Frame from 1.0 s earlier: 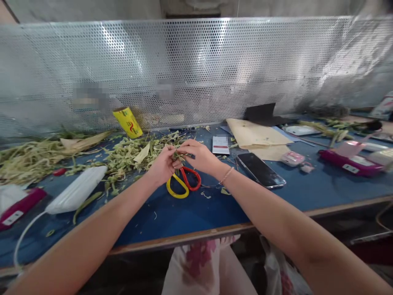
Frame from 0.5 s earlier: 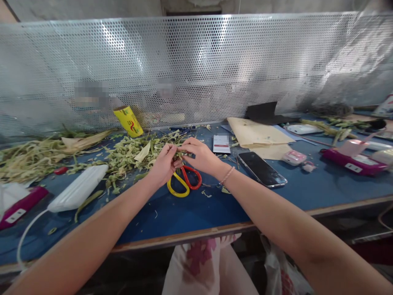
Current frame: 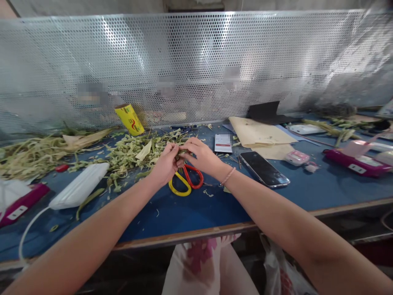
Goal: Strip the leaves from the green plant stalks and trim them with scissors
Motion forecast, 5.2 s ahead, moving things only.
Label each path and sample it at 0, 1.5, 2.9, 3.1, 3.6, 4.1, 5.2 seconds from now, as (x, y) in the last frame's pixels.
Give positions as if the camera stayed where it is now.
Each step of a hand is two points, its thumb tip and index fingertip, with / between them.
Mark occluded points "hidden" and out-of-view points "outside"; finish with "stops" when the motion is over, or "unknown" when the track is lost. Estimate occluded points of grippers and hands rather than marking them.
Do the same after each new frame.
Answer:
left hand: (181, 144)/(177, 151) (180, 146)/(176, 148) (185, 154)/(180, 153) (185, 154)/(180, 152) (183, 153)/(179, 154) (180, 152)/(178, 154) (177, 149)/(175, 151)
right hand: (183, 153)/(178, 152) (186, 155)/(179, 150) (180, 148)/(186, 150) (180, 151)/(188, 154) (181, 148)/(186, 150) (184, 147)/(184, 151) (182, 146)/(183, 146)

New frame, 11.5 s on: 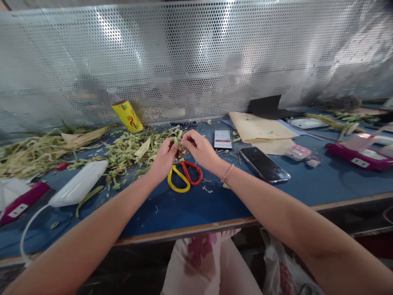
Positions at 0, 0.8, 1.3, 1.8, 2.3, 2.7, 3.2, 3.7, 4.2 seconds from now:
left hand: (180, 142)/(179, 145) (180, 142)/(174, 150) (181, 145)/(175, 151) (179, 147)/(177, 149) (177, 141)/(173, 148) (176, 145)/(171, 146) (180, 147)/(173, 149) (185, 154)/(187, 148) (180, 146)/(180, 142)
right hand: (184, 142)/(185, 145) (182, 144)/(181, 149) (184, 143)/(184, 145) (184, 141)/(184, 141) (183, 144)/(184, 143) (180, 147)/(184, 142) (183, 145)/(182, 143) (183, 142)/(176, 136) (185, 142)/(182, 143)

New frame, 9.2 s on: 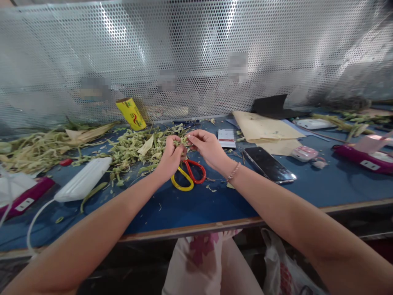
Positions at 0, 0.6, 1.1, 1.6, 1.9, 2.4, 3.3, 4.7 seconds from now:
left hand: (182, 146)/(180, 142) (188, 149)/(185, 146) (191, 148)/(186, 146) (192, 151)/(185, 144) (192, 151)/(184, 145) (192, 144)/(185, 146) unknown
right hand: (187, 137)/(187, 139) (187, 137)/(189, 140) (187, 137)/(190, 140) (187, 138)/(189, 141) (187, 139)/(189, 142) (188, 138)/(189, 141) (183, 147)/(185, 147) (187, 145)/(185, 148)

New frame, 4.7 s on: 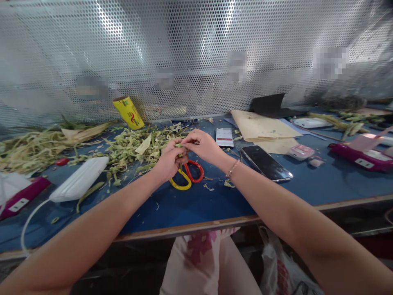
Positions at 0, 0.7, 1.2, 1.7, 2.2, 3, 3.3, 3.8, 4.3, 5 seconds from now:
right hand: (184, 145)/(182, 147) (190, 146)/(186, 153) (188, 146)/(178, 151) (186, 146)/(182, 149) (188, 144)/(185, 148) (186, 144)/(185, 143) (187, 144)/(186, 144) (189, 144)/(188, 146) (191, 144)/(190, 146) (189, 144)/(186, 145)

